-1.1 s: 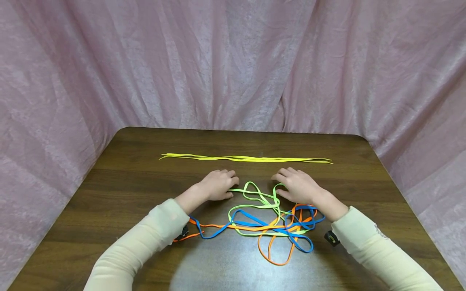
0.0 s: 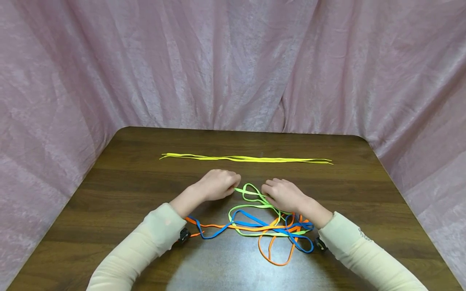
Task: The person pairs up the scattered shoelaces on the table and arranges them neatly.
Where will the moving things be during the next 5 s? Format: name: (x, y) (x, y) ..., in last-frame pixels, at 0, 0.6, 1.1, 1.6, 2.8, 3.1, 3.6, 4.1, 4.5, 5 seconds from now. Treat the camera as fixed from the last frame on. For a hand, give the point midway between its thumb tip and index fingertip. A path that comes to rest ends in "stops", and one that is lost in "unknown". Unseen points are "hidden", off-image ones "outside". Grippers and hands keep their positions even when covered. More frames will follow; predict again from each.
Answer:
light green shoelace: (251, 206) (255, 204) (260, 191) (262, 186) (250, 184) (245, 184) (240, 183) (239, 183) (240, 183) (242, 181)
left hand: (229, 187) (222, 188) (207, 186) (188, 185) (162, 182) (155, 182) (147, 181) (142, 180) (143, 180) (145, 176)
right hand: (264, 196) (263, 193) (270, 192) (283, 190) (302, 189) (309, 189) (322, 188) (330, 187) (331, 186) (333, 183)

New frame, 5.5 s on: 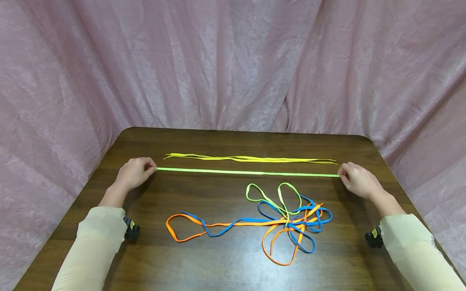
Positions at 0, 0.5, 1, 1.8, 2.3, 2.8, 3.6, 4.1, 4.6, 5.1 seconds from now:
left hand: (154, 169) (159, 163) (162, 163) (163, 164) (165, 165) (164, 166) (183, 170) (203, 179) (218, 186) (230, 191)
right hand: (338, 176) (337, 171) (334, 170) (332, 170) (332, 170) (331, 173) (306, 185) (287, 197) (282, 208) (284, 207)

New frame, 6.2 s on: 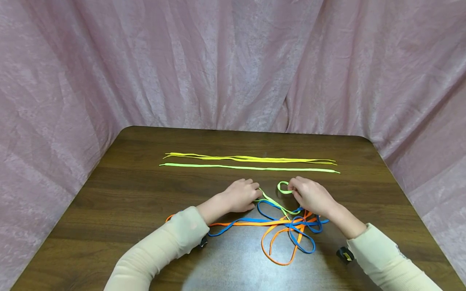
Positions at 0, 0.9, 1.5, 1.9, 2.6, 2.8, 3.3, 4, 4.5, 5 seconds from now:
light green shoelace: (282, 207) (281, 206) (265, 195) (254, 189) (246, 187) (246, 187) (248, 183) (251, 182) (251, 178) (252, 173)
left hand: (253, 201) (245, 188) (216, 183) (201, 182) (184, 180) (182, 183) (174, 182) (161, 179) (157, 173) (160, 167)
right hand: (290, 191) (299, 189) (313, 184) (322, 184) (331, 184) (332, 184) (334, 183) (339, 181) (340, 180) (340, 175)

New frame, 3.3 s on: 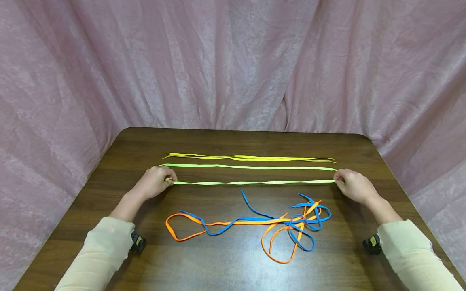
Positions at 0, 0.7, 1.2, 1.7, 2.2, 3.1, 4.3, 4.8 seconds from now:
light green shoelace: (248, 183) (250, 181) (250, 177) (251, 172) stops
left hand: (173, 182) (160, 179) (157, 174) (159, 168) (160, 165) (161, 165) (166, 165) (177, 170)
right hand: (333, 181) (338, 179) (339, 178) (339, 174) (338, 170) (336, 171) (332, 172) (322, 182)

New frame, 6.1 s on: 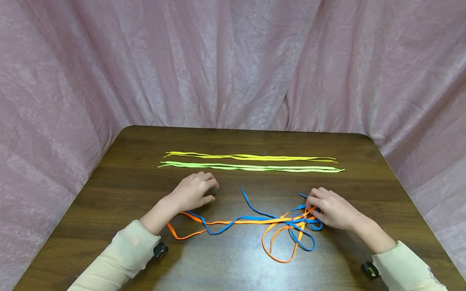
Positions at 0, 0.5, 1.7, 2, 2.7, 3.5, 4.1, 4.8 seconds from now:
orange shoelace: (224, 222) (224, 222) (235, 222) (237, 219) (245, 213) (247, 196) (250, 188) (253, 184)
left hand: (214, 193) (231, 204) (257, 218) (257, 219) (242, 215) (216, 203) (195, 194) (174, 186)
right hand: (306, 209) (304, 196) (296, 180) (295, 177) (304, 182) (329, 180) (345, 182) (349, 184)

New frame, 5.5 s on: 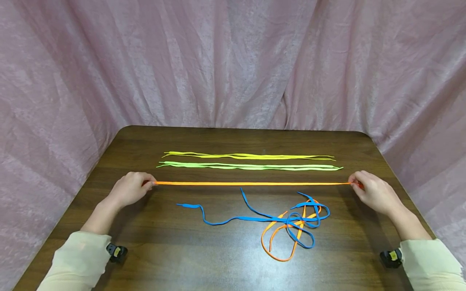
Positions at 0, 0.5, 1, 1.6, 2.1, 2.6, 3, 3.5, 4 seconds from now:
left hand: (154, 183) (149, 182) (150, 177) (154, 172) (156, 172) (157, 173) (158, 172) (165, 171) (192, 180)
right hand: (348, 184) (348, 184) (344, 183) (339, 178) (338, 179) (337, 179) (336, 180) (334, 179) (325, 181)

